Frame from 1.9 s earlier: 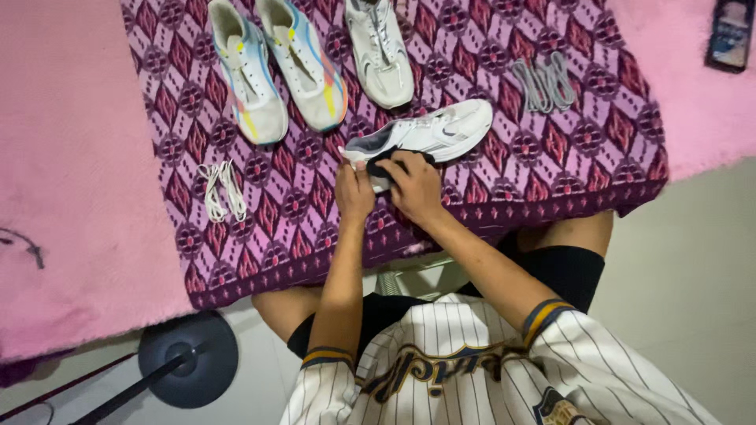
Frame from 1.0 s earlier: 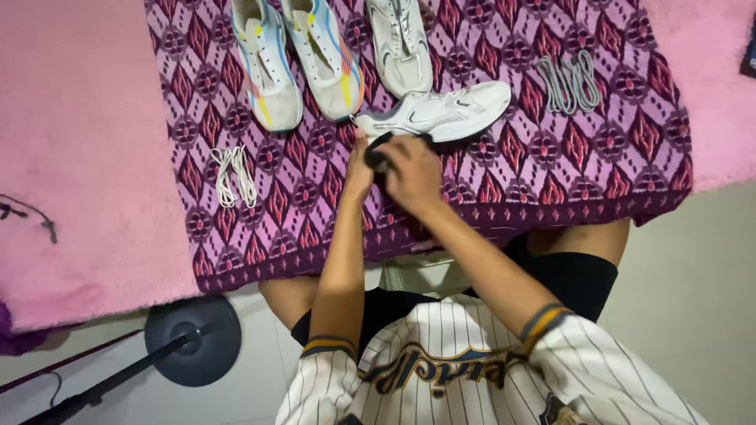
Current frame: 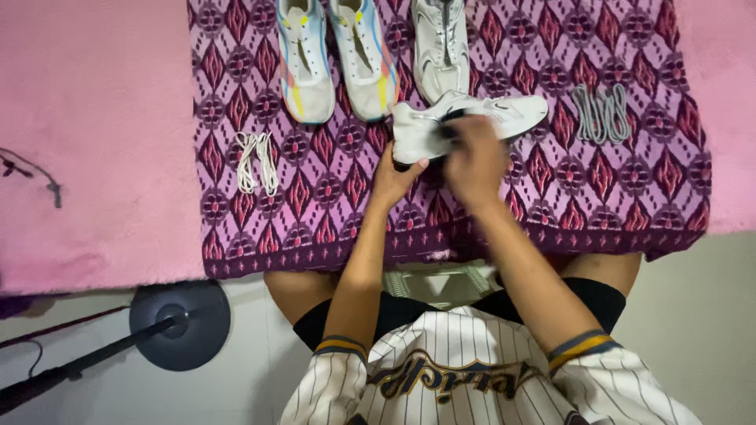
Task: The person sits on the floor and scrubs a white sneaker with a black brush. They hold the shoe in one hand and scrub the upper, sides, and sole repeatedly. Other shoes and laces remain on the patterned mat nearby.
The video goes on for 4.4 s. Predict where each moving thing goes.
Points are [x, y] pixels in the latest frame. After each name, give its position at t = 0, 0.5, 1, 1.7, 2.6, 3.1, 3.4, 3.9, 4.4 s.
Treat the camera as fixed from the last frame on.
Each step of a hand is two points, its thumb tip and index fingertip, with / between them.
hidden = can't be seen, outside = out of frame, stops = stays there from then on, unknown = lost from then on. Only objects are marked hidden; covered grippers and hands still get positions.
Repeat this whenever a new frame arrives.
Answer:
black brush: [452, 126] [458, 123] [488, 110] [480, 117] [446, 145] [574, 123] [523, 129] [425, 156] [466, 130]
right hand: [458, 146]/[451, 125] [466, 134]/[459, 119] [494, 123]/[484, 103] [488, 129]/[486, 115] [452, 158]/[444, 144] [574, 132]/[580, 115] [523, 144]/[530, 127] [427, 163]/[427, 150] [467, 143]/[463, 131]

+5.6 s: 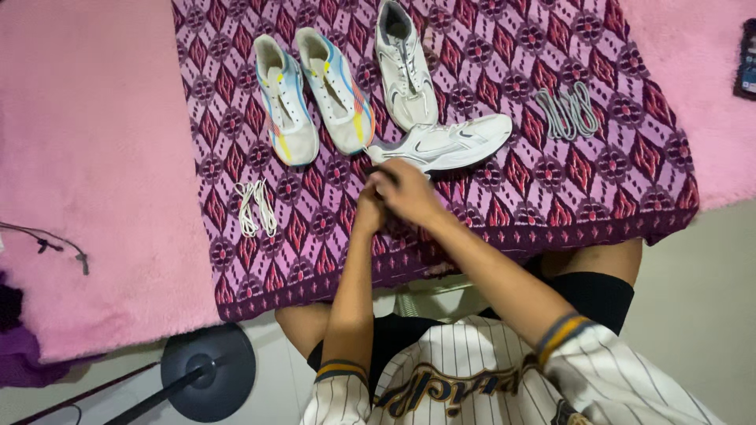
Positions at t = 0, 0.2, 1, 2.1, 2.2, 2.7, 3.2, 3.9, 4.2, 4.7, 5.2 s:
black brush: [385, 176] [499, 129] [407, 154] [435, 152] [415, 158] [366, 176] [505, 126] [401, 161] [372, 173] [490, 138] [418, 154]
right hand: [375, 175]/[377, 165] [496, 113]/[501, 101] [401, 158]/[407, 151] [431, 158]/[435, 150] [409, 164]/[414, 155] [361, 184]/[364, 174] [502, 124]/[509, 120] [397, 166]/[405, 158] [366, 177]/[373, 170] [479, 133]/[488, 130] [410, 149]/[420, 145]

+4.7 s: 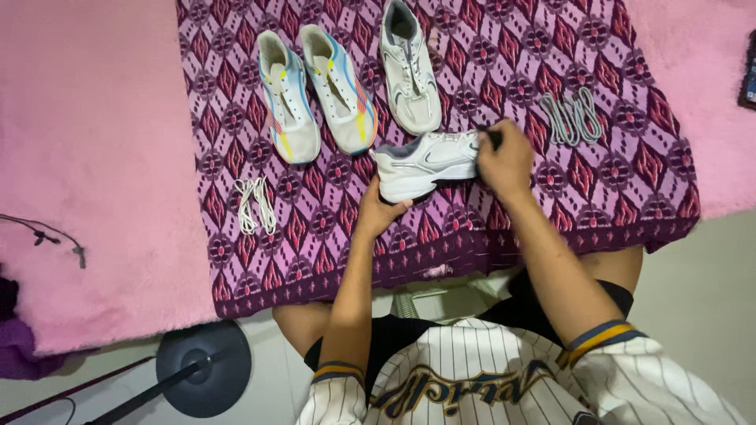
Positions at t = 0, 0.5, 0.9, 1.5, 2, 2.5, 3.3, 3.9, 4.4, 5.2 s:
white sneaker with gray trim: [443, 159] [447, 154] [443, 161] [446, 163] [444, 150] [434, 142] [443, 148] stops
black brush: [493, 139] [420, 154] [452, 160] [458, 164] [383, 175] [514, 124] [414, 180] [392, 157] [416, 182] [371, 157]
left hand: [412, 202]/[387, 165] [411, 203]/[391, 169] [410, 204]/[389, 170] [413, 207]/[394, 173] [395, 195]/[388, 171] [400, 183]/[388, 171] [406, 198]/[390, 171] [404, 200]/[392, 174] [393, 197]/[389, 185] [406, 200]/[392, 175]
right hand: [482, 135]/[491, 132] [412, 149]/[422, 146] [437, 159]/[440, 158] [452, 165]/[459, 159] [377, 178]/[381, 170] [508, 119]/[515, 114] [409, 184]/[414, 176] [390, 161]/[390, 152] [373, 187]/[374, 180] [374, 165]/[374, 156]

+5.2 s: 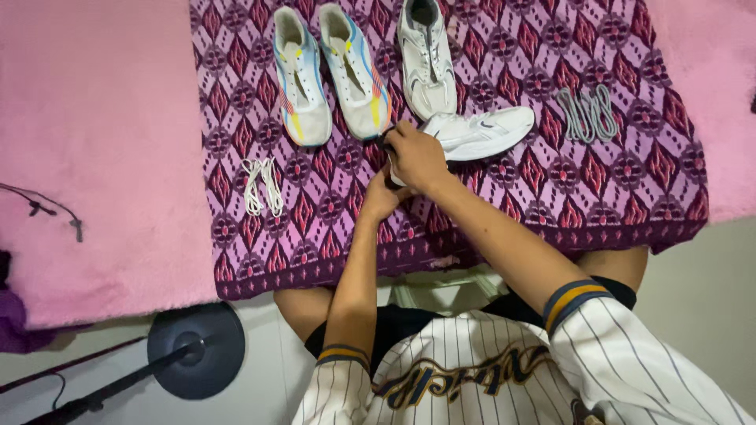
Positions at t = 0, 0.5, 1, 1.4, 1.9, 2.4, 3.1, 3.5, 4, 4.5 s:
black brush: [386, 142] [414, 168] [477, 138] [538, 107] [459, 156] [548, 115] [432, 157] [489, 145] [433, 144] [454, 140]
left hand: [415, 189]/[402, 163] [411, 184]/[404, 164] [412, 172]/[405, 162] [412, 174]/[405, 161] [412, 180]/[405, 165] [415, 182]/[407, 162] [415, 187]/[404, 162] stops
right hand: [388, 151]/[389, 141] [406, 187]/[406, 177] [470, 149]/[474, 142] [535, 101]/[538, 101] [444, 159]/[450, 152] [545, 100]/[555, 100] [426, 161]/[432, 151] [480, 142]/[490, 133] [423, 145]/[429, 135] [445, 141]/[452, 132]

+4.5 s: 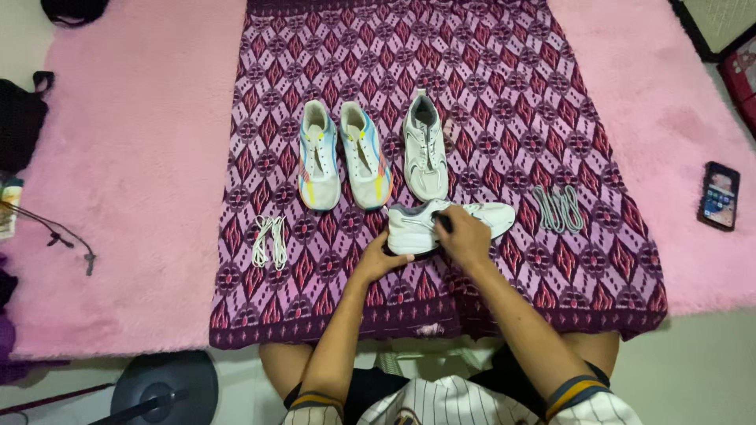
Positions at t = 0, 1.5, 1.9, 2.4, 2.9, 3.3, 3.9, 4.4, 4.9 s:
white sneaker with gray trim: [449, 224] [440, 216] [444, 218] [441, 211] [439, 215] [445, 214] [458, 224] [456, 239] [452, 240]
black brush: [443, 221] [436, 215] [521, 209] [400, 221] [467, 214] [488, 210] [453, 245] [506, 262] [459, 247]
left hand: [412, 260]/[400, 229] [405, 250]/[396, 235] [408, 250]/[399, 232] [399, 247]/[395, 234] [405, 245]/[394, 231] [415, 246]/[400, 228] [420, 259]/[405, 222] [411, 272]/[400, 236] [411, 274]/[397, 238]
right hand: [436, 221]/[442, 214] [431, 225]/[432, 213] [518, 206]/[525, 200] [398, 231]/[401, 214] [474, 220]/[479, 206] [481, 214]/[483, 208] [453, 249]/[454, 234] [504, 262]/[510, 250] [457, 256]/[459, 240]

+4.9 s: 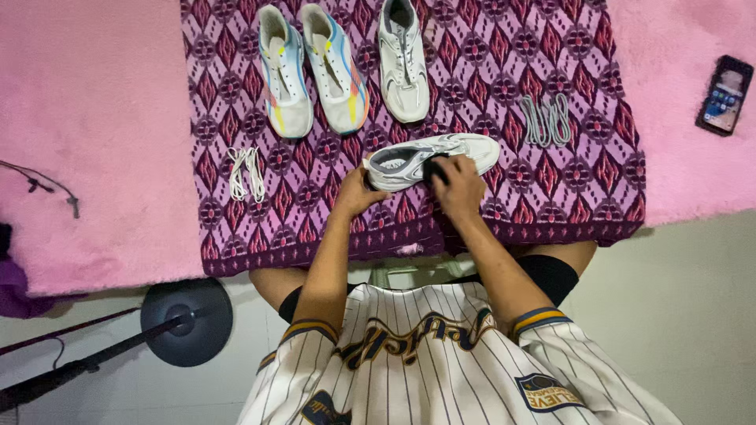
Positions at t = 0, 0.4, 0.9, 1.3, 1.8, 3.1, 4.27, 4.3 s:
black brush: [435, 169] [466, 170] [501, 152] [477, 151] [520, 144] [496, 152] [429, 156] [425, 157]
left hand: [389, 198]/[375, 161] [389, 198]/[378, 160] [388, 198]/[377, 167] [392, 200]/[378, 154] [390, 201]/[377, 153] [414, 161]/[415, 169] [417, 165]/[414, 146] [417, 165]/[414, 145]
right hand: [433, 178]/[435, 161] [467, 174]/[474, 160] [496, 154]/[501, 142] [474, 156]/[484, 145] [517, 139]/[525, 134] [499, 150]/[509, 143] [428, 160]/[434, 147] [423, 164]/[428, 149]

